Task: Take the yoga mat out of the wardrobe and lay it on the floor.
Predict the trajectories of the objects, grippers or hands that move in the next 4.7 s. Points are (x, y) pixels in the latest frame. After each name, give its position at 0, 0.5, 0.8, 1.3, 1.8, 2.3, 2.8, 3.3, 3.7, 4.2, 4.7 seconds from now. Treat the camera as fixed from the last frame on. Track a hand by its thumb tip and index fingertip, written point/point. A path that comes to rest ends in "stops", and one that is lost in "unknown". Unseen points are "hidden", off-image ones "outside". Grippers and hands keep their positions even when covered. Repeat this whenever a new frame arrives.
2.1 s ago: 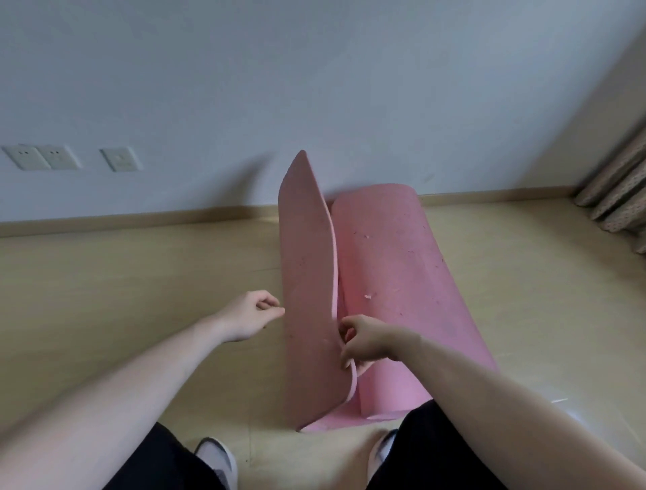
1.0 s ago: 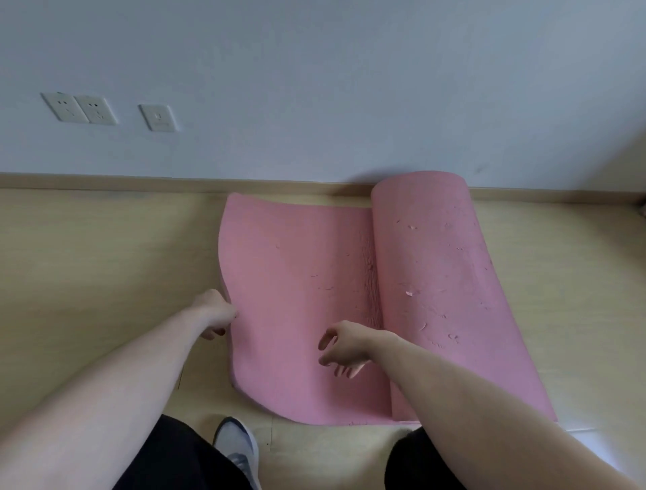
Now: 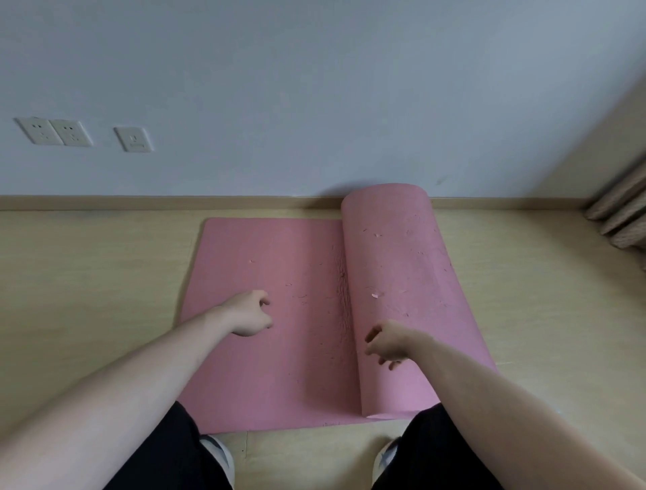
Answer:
pink yoga mat: (353, 308) (353, 308) (353, 308) (354, 305) (359, 304) (377, 312) (380, 306) (371, 309) (371, 304) (391, 304) (387, 308)
left hand: (270, 322)/(266, 302) (326, 319)/(328, 301) (309, 318)/(311, 303) (322, 320)/(326, 305) (317, 327)/(319, 314) (333, 343)/(333, 325) (407, 370)/(375, 356) (336, 368)/(337, 365) (341, 334)/(351, 327) (376, 319)/(381, 305) (371, 320)/(364, 303)
right hand: (369, 350)/(368, 344) (384, 332)/(387, 322) (377, 363)/(394, 330) (381, 417)/(356, 359) (386, 376)/(379, 363) (461, 350)/(436, 313) (440, 326)/(415, 304) (473, 339)/(449, 322) (467, 343)/(460, 321) (450, 327)/(444, 307) (522, 333)/(514, 307)

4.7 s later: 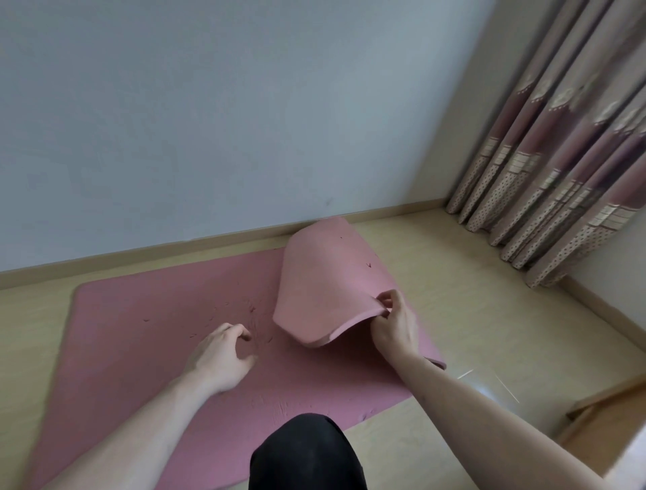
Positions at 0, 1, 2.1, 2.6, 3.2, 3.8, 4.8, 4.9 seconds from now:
pink yoga mat: (278, 333) (315, 322) (333, 321) (319, 318) (358, 314) (362, 294) (319, 319) (319, 319)
left hand: (259, 350)/(252, 335) (290, 329)/(289, 315) (376, 312)/(365, 311) (371, 300)/(373, 298) (371, 318)/(375, 310) (392, 304)/(395, 294) (240, 368)/(239, 353) (233, 383)/(227, 362)
right hand: (386, 323)/(377, 302) (476, 284)/(477, 284) (442, 363)/(426, 332) (520, 305)/(516, 292) (550, 303)/(552, 299) (523, 312)/(543, 308) (331, 354)/(332, 330) (327, 370)/(330, 344)

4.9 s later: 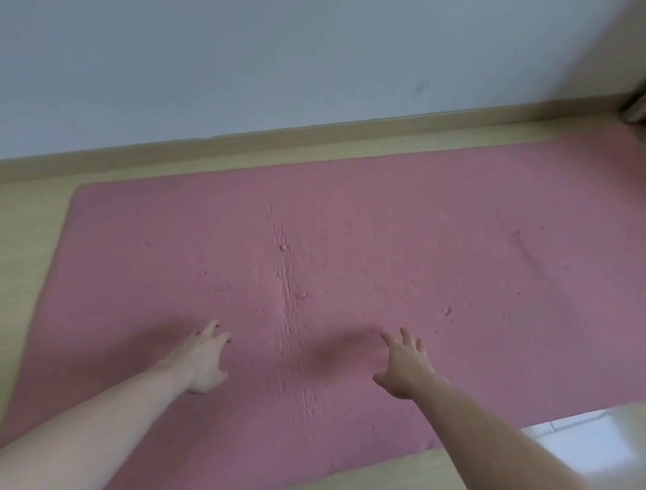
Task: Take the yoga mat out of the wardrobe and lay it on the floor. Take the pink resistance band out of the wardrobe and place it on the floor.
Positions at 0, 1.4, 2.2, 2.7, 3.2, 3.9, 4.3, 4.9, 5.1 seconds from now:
left hand: (230, 369)/(229, 331) (198, 402)/(186, 347) unknown
right hand: (375, 372)/(386, 328) (328, 408)/(342, 353) unknown

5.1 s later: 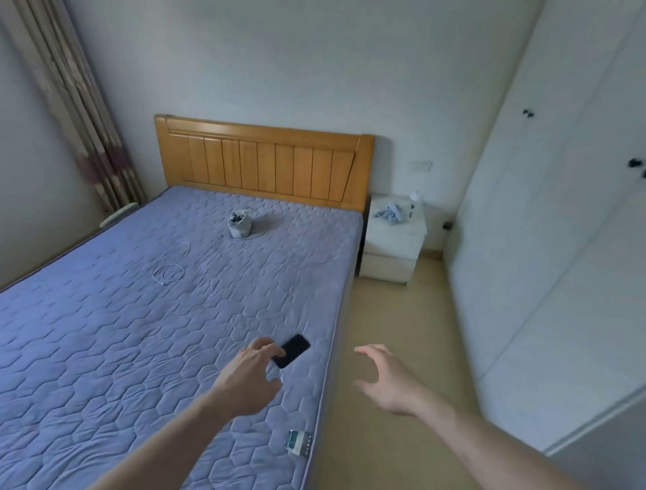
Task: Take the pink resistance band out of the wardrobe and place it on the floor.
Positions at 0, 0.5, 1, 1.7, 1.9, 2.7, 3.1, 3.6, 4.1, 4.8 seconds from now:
white wardrobe door with black knob: (580, 323) (580, 323) (580, 323) (580, 323) outside outside outside (636, 140) outside outside
left hand: (278, 380)/(281, 352) (410, 262)/(413, 246) (440, 197)/(448, 183) (542, 171)/(554, 164) (562, 171)/(576, 164) (564, 173)/(573, 170) (560, 175)/(569, 170) (572, 174)/(581, 167) (603, 155)/(618, 144) outside
right hand: (354, 387)/(354, 356) (471, 279)/(470, 261) (516, 187)/(523, 174) (624, 174)/(642, 162) (628, 174)/(634, 166) (569, 166)/(564, 170) (557, 185)/(552, 179) (554, 169)/(567, 146) outside outside

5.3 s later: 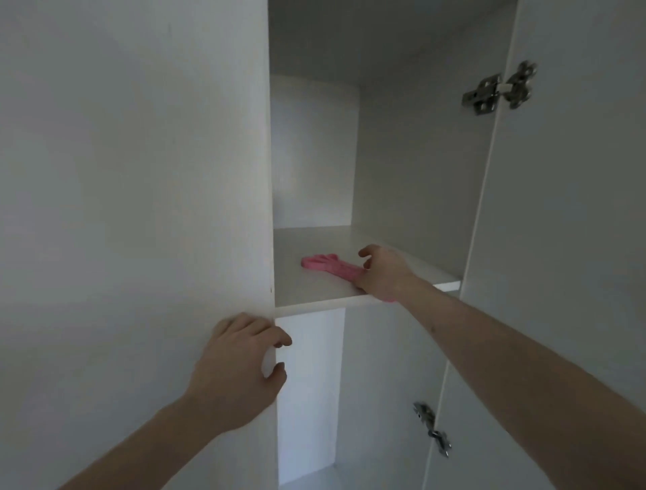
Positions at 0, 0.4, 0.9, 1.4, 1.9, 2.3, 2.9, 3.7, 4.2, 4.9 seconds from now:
white wardrobe door with black knob: (565, 273) (565, 273) (565, 273) (565, 273) (565, 273) (565, 273) (565, 273) (565, 273) (565, 273) outside
pink resistance band: (343, 270) (369, 290) (312, 318) (300, 430) outside outside outside outside outside outside
left hand: (278, 369)/(285, 351) (282, 372)/(295, 352) (314, 376)/(330, 322) outside/(319, 480) outside outside outside outside outside outside
right hand: (354, 277)/(362, 256) (351, 287)/(379, 281) (330, 350)/(325, 333) outside/(399, 465) outside outside outside outside outside outside

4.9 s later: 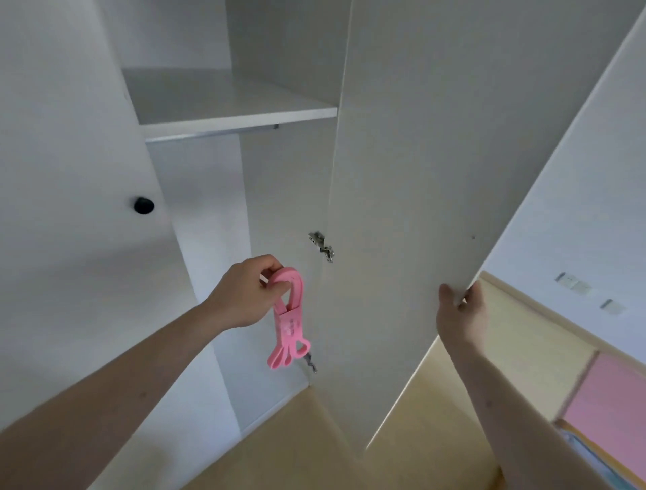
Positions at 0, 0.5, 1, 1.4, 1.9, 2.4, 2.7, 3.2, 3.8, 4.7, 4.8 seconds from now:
white wardrobe door with black knob: (439, 192) (300, 199) (241, 169) (236, 168) (231, 180) hidden hidden hidden hidden hidden hidden
pink resistance band: (289, 320) (172, 344) (99, 317) (141, 303) (330, 292) (494, 272) (524, 243) (579, 267) outside outside outside
left hand: (287, 282)/(287, 282) (184, 284)/(178, 288) (94, 250)/(93, 254) (145, 236)/(142, 240) (348, 253)/(347, 252) (512, 248)/(513, 248) (543, 239)/(542, 239) (588, 257)/(586, 262) outside outside outside
right hand: (448, 290)/(451, 294) (281, 319)/(298, 284) (202, 302)/(240, 248) (214, 292)/(223, 242) (401, 322)/(396, 288) (558, 329)/(563, 303) (598, 329)/(611, 311) outside outside outside outside

